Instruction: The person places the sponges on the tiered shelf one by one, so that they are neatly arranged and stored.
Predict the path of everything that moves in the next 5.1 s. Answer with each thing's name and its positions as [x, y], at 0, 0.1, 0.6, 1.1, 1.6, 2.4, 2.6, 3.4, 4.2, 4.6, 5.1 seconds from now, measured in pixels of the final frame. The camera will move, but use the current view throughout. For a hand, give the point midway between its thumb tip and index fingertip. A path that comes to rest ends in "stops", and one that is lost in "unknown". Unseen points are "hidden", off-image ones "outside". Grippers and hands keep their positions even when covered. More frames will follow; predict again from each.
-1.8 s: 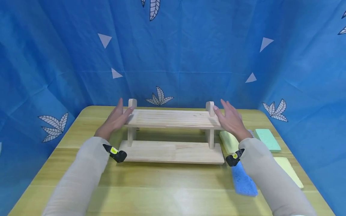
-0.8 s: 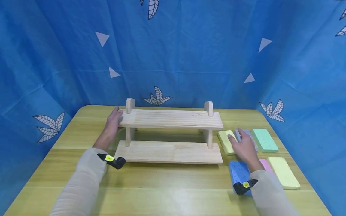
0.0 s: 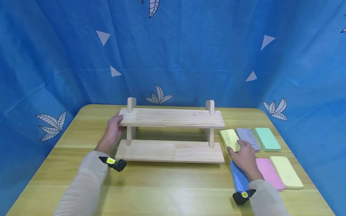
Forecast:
yellow sponge: [230, 140] [230, 140] [229, 140] [229, 140] [228, 141] [235, 133] [238, 129] [225, 119] [200, 121] [184, 121] [166, 121]
right hand: [234, 144] [233, 144] [231, 144] [230, 144] [231, 144] [238, 136] [241, 133] [230, 124] [204, 124] [190, 124] [174, 123]

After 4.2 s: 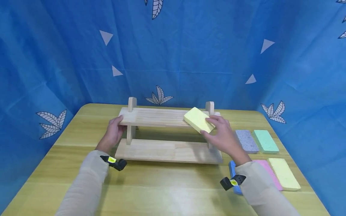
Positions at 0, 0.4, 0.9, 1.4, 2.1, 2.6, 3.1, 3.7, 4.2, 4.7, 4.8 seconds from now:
yellow sponge: [200, 121] [185, 121] [168, 121] [155, 120] [136, 120] stops
right hand: [204, 125] [190, 124] [174, 123] [161, 121] [144, 120] [143, 119] [143, 119] [154, 114] [170, 116] [185, 121] [189, 122]

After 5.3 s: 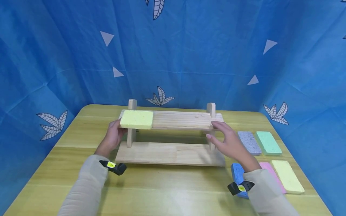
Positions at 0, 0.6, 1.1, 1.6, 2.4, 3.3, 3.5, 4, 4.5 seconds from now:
blue sponge: [239, 178] [239, 178] [239, 178] [241, 183] [242, 182] [243, 169] [244, 164] [231, 152] [211, 139]
right hand: [210, 128] [228, 141] [243, 161] [245, 169] [242, 172] [243, 159] [242, 154] [227, 142] [208, 133]

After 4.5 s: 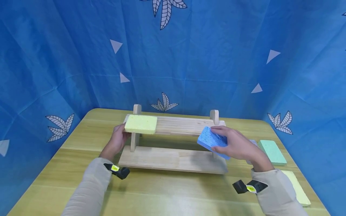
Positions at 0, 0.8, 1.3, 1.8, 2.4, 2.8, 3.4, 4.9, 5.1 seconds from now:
blue sponge: [215, 143] [187, 130] [178, 126] [172, 125] stops
right hand: [211, 138] [183, 128] [173, 125] [168, 124] [167, 124] [166, 124] [176, 118] [229, 128] [235, 132]

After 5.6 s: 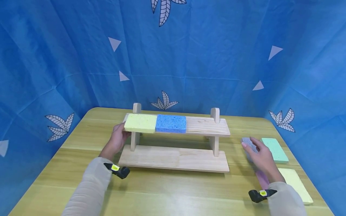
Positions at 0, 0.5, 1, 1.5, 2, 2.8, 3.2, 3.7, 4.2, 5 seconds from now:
grey-purple sponge: [252, 149] [254, 150] [255, 150] [255, 150] [253, 150] [252, 150] [252, 146] [252, 135] [241, 127] [214, 130]
right hand: [248, 139] [255, 146] [253, 151] [253, 151] [253, 152] [254, 150] [254, 146] [256, 136] [245, 130] [219, 132]

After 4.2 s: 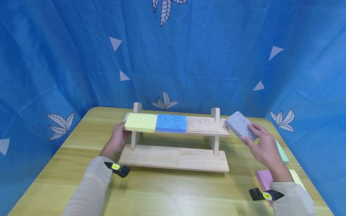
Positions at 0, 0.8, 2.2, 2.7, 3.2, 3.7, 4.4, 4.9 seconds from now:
grey-purple sponge: [241, 127] [214, 130] [203, 124] stops
right hand: [245, 130] [219, 132] [208, 125] [205, 125] [206, 124] [215, 122] [232, 131] [246, 145]

